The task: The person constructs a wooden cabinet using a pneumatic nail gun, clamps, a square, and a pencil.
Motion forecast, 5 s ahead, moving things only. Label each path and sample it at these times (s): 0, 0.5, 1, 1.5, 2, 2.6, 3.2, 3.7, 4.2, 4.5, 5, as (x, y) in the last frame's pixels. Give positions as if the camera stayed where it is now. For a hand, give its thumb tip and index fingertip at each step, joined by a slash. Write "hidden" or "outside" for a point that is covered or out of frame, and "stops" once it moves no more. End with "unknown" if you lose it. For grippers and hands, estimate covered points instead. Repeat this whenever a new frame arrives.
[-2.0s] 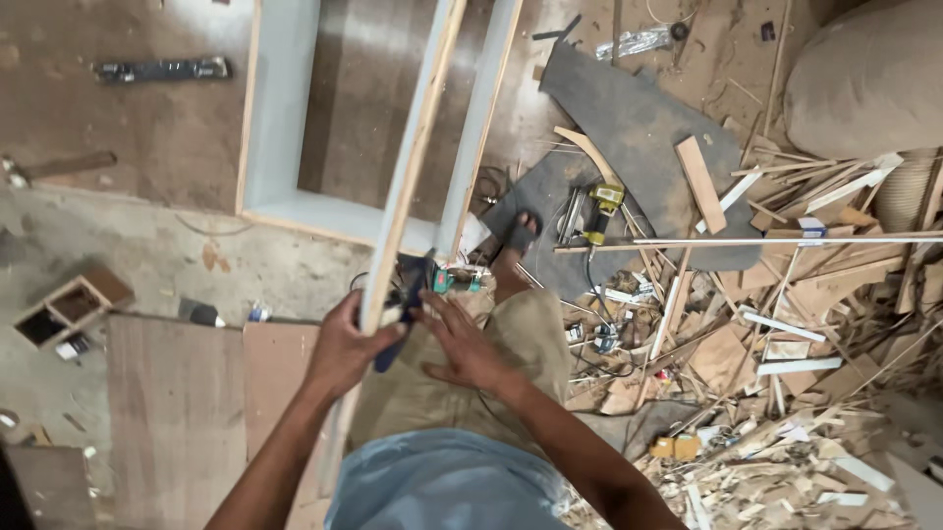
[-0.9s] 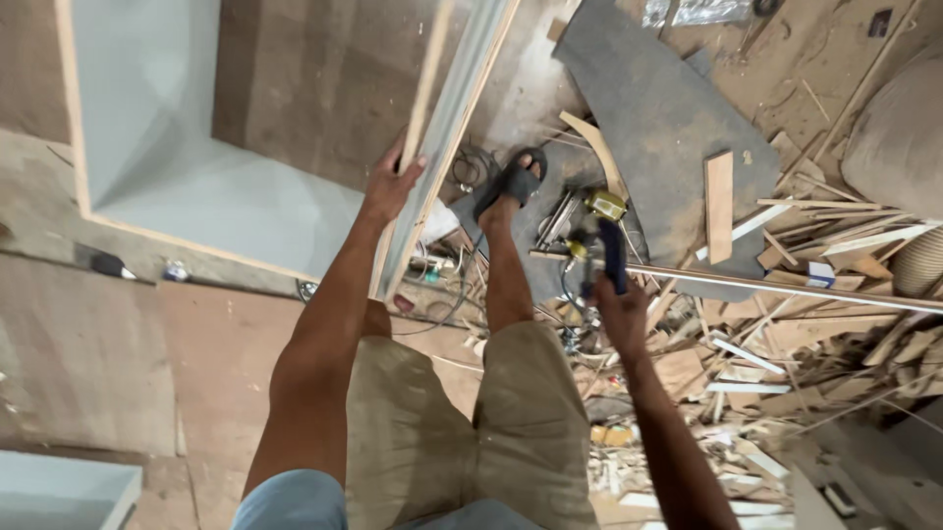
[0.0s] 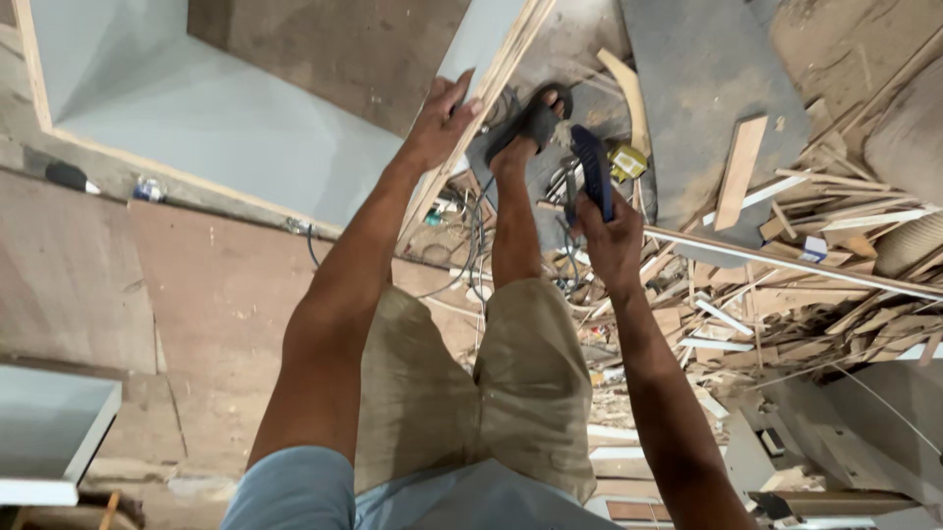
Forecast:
blue C-clamp: (591, 174) (554, 185) (570, 182) (560, 162) (559, 102) (518, 90) (510, 83) (509, 54) (507, 56) (512, 69) (513, 65)
narrow grey-faced plywood strip: (460, 125) (480, 78) (485, 46) (488, 67) (487, 67) (499, 56) (501, 45) (499, 34) (500, 37) (497, 40) (505, 32)
right hand: (579, 200)/(576, 207) (552, 209)/(547, 219) (562, 205)/(555, 218) (557, 186)/(557, 199) (560, 129)/(568, 141) (525, 114)/(543, 112) (519, 112)/(540, 101) (514, 82)/(536, 92) (519, 86)/(539, 83) (531, 94)/(550, 82) (530, 87)/(546, 78)

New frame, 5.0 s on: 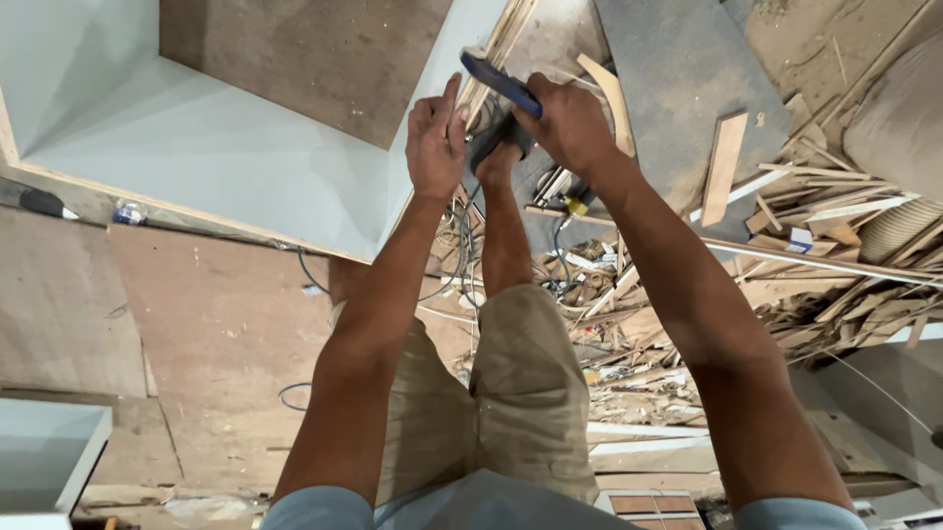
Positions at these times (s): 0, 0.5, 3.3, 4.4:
blue C-clamp: (501, 84) (495, 81) hidden (495, 113)
narrow grey-faced plywood strip: (492, 53) (491, 48) (450, 106) (480, 49)
left hand: (461, 113)/(455, 77) (457, 115)/(452, 77) (452, 113)/(443, 84) (461, 139)/(436, 95)

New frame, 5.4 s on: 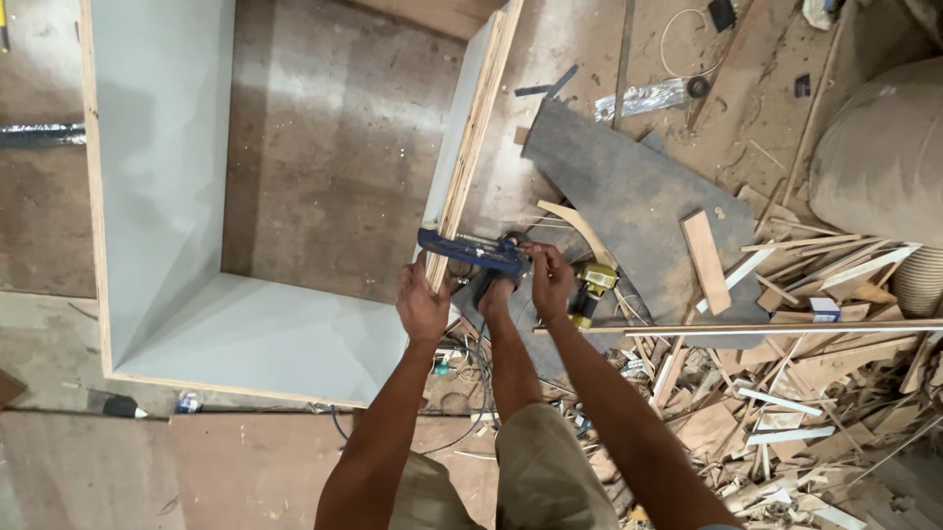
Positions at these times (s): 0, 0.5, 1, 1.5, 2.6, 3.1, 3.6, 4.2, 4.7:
blue C-clamp: (471, 253) (476, 250) (468, 242) (409, 387) stops
narrow grey-faced plywood strip: (461, 147) (467, 144) (460, 142) (457, 152) (380, 224) (386, 269) (358, 244) (395, 293) (395, 293)
yellow pneumatic nail gun: (589, 289) (589, 289) (589, 289) (589, 289) (570, 339) (551, 360) (561, 398) (600, 391) (510, 383)
left hand: (443, 280)/(423, 248) (447, 279)/(427, 246) (445, 273)/(426, 247) (464, 262)/(448, 248) (404, 260)/(365, 231) (410, 312)/(377, 289) (383, 283)/(335, 253) (390, 284)/(376, 251) (406, 197)/(410, 189)
right hand: (531, 252)/(526, 248) (545, 235)/(533, 241) (525, 218)/(516, 239) (574, 273)/(575, 277) (575, 355)/(596, 352) (558, 362)/(576, 356) (571, 398)/(575, 394) (641, 388)/(615, 382) (546, 369)/(519, 366)

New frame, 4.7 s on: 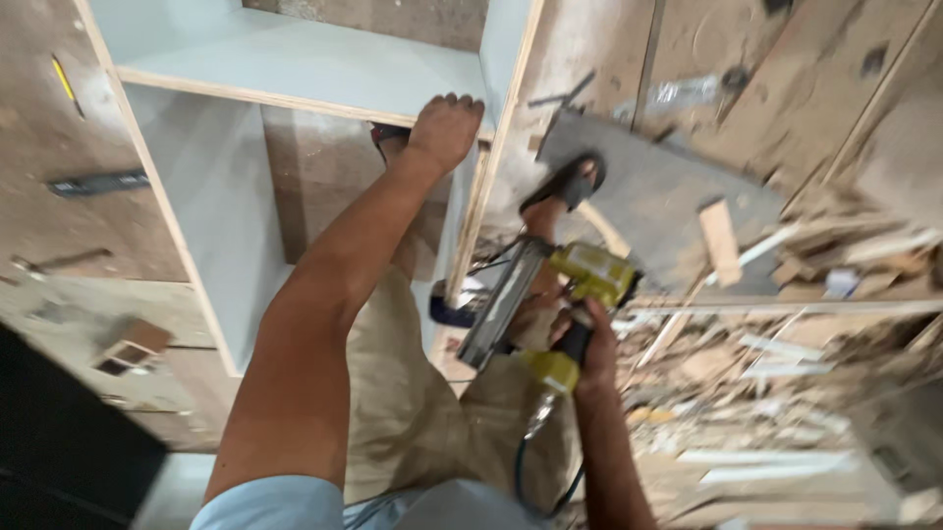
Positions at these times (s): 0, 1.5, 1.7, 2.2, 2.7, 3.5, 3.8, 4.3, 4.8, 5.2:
yellow pneumatic nail gun: (560, 306) (573, 216) (551, 168) (508, 123) (505, 124) (502, 122) (503, 114) (535, 141) (536, 173) (536, 169)
left hand: (466, 124)/(470, 116) (461, 156)/(464, 112) (436, 142)/(469, 112) (441, 119)/(469, 97) (430, 118)/(465, 101) (429, 124)/(464, 96) (428, 123)/(465, 91) (426, 124)/(461, 93) stops
right hand: (593, 296)/(567, 292) (559, 220)/(559, 221) (519, 179)/(530, 172) (471, 134)/(491, 121) (467, 135)/(491, 121) (464, 135)/(489, 119) (459, 127)/(508, 97) (535, 128)/(536, 133) (566, 160)/(533, 172) (567, 156)/(534, 172)

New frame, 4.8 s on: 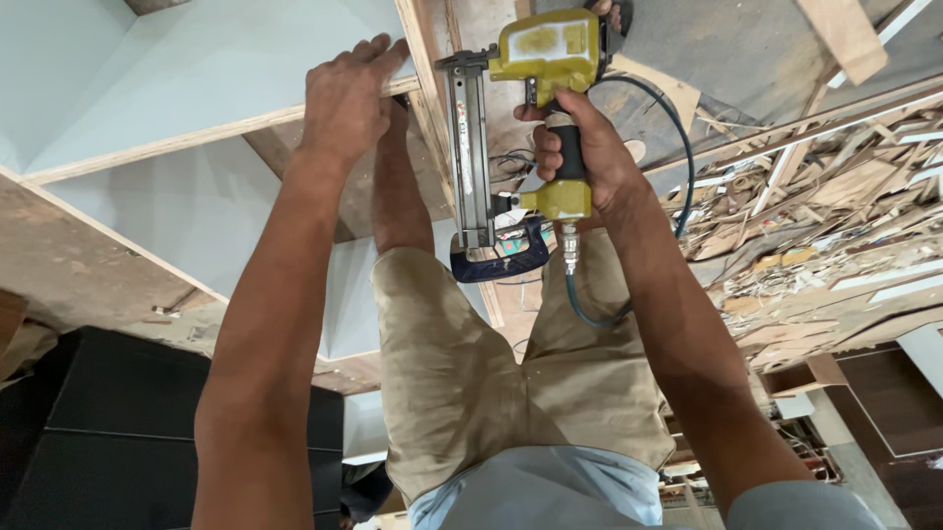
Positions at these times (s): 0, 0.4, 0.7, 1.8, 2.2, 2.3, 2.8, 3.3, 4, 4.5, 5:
yellow pneumatic nail gun: (530, 110) (528, 105) (525, 104) (525, 106) (525, 107) (520, 106) (504, 111) (498, 112) (490, 107) (489, 105) (544, 81)
left hand: (372, 92)/(402, 44) (374, 94)/(403, 45) (373, 94)/(402, 44) (370, 94)/(402, 47) (374, 92)/(406, 45) (373, 93)/(405, 43) (373, 97)/(396, 48) (369, 95)/(395, 50) (371, 93)/(389, 47) (369, 91)/(388, 42) (385, 106)/(391, 42)
right hand: (560, 90)/(525, 114) (560, 86)/(526, 114) (559, 82)/(526, 112) (560, 81)/(532, 115) (563, 80)/(520, 109) (563, 76)/(521, 105) (554, 75)/(519, 105) (550, 80)/(521, 110) (552, 73)/(520, 103) (546, 77)/(518, 107) (581, 81)/(576, 75)

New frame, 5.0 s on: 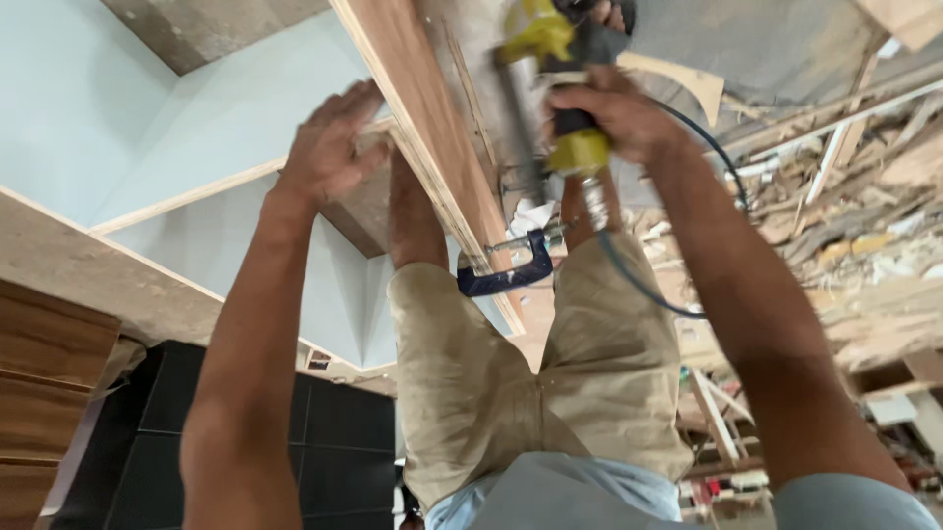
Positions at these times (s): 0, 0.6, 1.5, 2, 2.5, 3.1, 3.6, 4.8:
yellow pneumatic nail gun: (548, 85) outside (728, 7) (728, 7) hidden hidden hidden hidden
green combination square: hidden hidden hidden (213, 289) (213, 289) (334, 163) (308, 285) (306, 271)
yellow pencil: hidden hidden (62, 318) hidden hidden hidden hidden (257, 200)
left hand: (379, 144)/(377, 85) (381, 140)/(372, 110) (404, 152)/(405, 145) (287, 363)/(273, 356) (319, 297)/(318, 293) (355, 246)/(349, 244) (372, 246)/(363, 252) (332, 264)/(328, 269)
right hand: (559, 94)/(557, 87) (742, 30)/outside (614, 128)/(618, 119) (102, 280)/(89, 278) (265, 150)/(265, 132) (376, 86)/(355, 82) (364, 232)/(362, 221) (281, 158)/(289, 152)

